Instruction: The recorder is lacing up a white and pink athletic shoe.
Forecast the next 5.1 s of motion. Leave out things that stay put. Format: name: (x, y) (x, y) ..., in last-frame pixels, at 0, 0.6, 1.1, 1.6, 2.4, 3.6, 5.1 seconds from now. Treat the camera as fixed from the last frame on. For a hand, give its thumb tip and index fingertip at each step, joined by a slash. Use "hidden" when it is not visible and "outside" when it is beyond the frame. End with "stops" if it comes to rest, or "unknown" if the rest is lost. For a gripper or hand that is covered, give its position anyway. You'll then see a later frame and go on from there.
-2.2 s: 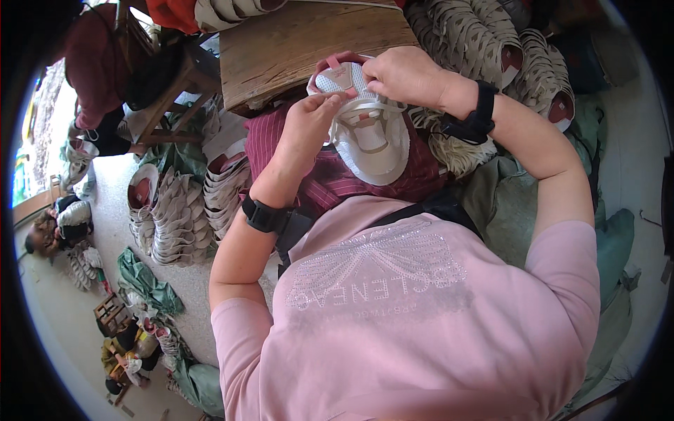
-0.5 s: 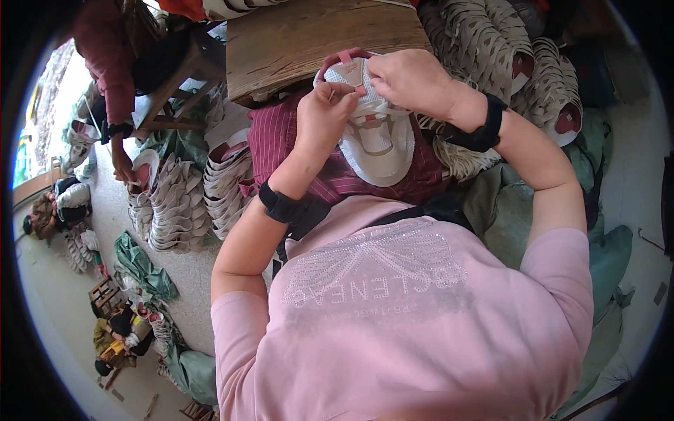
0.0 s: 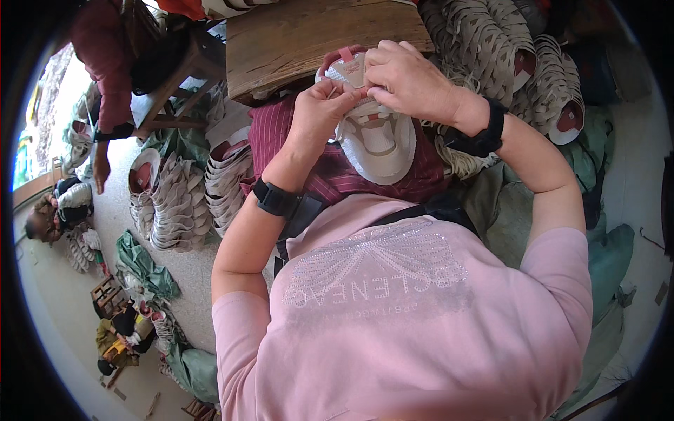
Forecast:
white shoelace: (370, 109) (370, 107) (370, 110) (351, 109) (368, 105) stops
left hand: (358, 93)/(355, 96) (352, 99)/(344, 89) (355, 97)/(348, 91) (313, 95)/(315, 82) (346, 93)/(339, 78) (355, 92)/(351, 89) (343, 86)/(341, 85)
right hand: (374, 89)/(376, 84) (374, 81)/(369, 71) (365, 85)/(360, 75) (346, 86)/(339, 82) (336, 64)/(330, 65) (383, 87)/(384, 79) (415, 67)/(409, 58)

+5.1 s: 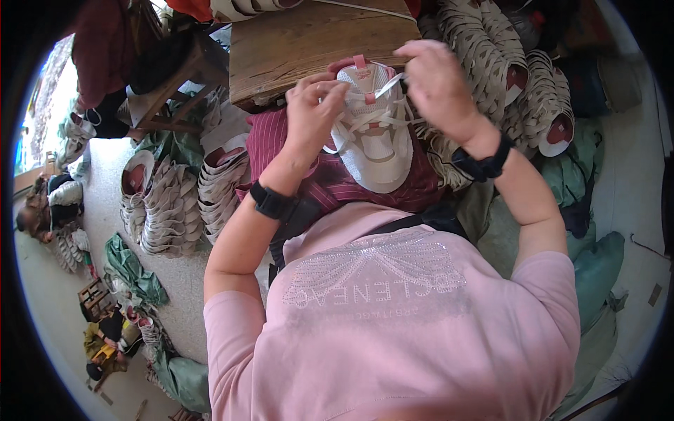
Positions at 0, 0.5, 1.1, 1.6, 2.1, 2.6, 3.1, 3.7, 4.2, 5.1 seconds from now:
left hand: (344, 96)/(342, 95) (332, 133)/(327, 127) (348, 115)/(342, 111) (351, 99)/(347, 95) (327, 88)/(325, 76) (215, 77)/(214, 74) (230, 110)/(227, 103) (323, 107)/(316, 103) (249, 128)/(251, 120) (284, 95)/(290, 90)
right hand: (414, 80)/(410, 71) (416, 66)/(415, 66) (573, 62)/(575, 65) (387, 97)/(385, 87) (389, 98)/(389, 92) (404, 99)/(413, 99) (398, 90)/(398, 95) (389, 89)/(401, 99) (418, 96)/(420, 95) (415, 85)/(410, 83)

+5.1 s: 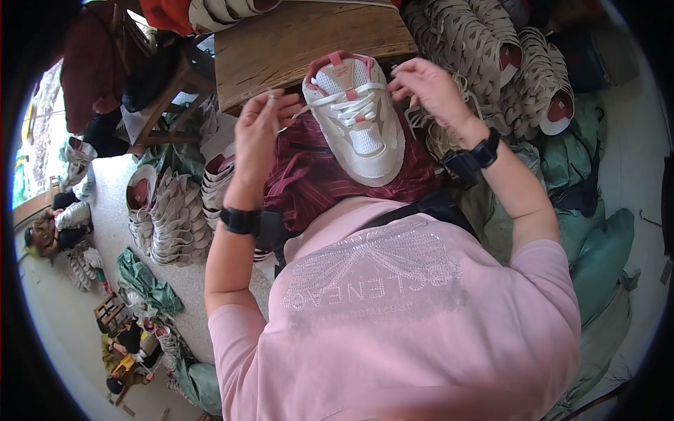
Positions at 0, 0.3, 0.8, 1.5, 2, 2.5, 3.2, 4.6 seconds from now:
white shoelace: (353, 106) (356, 106) (352, 108) (354, 106) (353, 105) (336, 105) (347, 97) (350, 104)
left hand: (271, 98)/(277, 92) (315, 104)/(324, 109) (317, 107)/(316, 113) (318, 107)/(317, 96) (331, 92)/(330, 97) (311, 5)/(330, 11) (253, 70)/(262, 79) (309, 103)/(312, 112)
right hand: (402, 73)/(398, 71) (384, 83)/(384, 85) (374, 92)/(372, 85) (387, 85)/(379, 75) (361, 76)/(366, 81) (331, 57)/(330, 76) (408, 7)/outside (377, 79)/(367, 64)

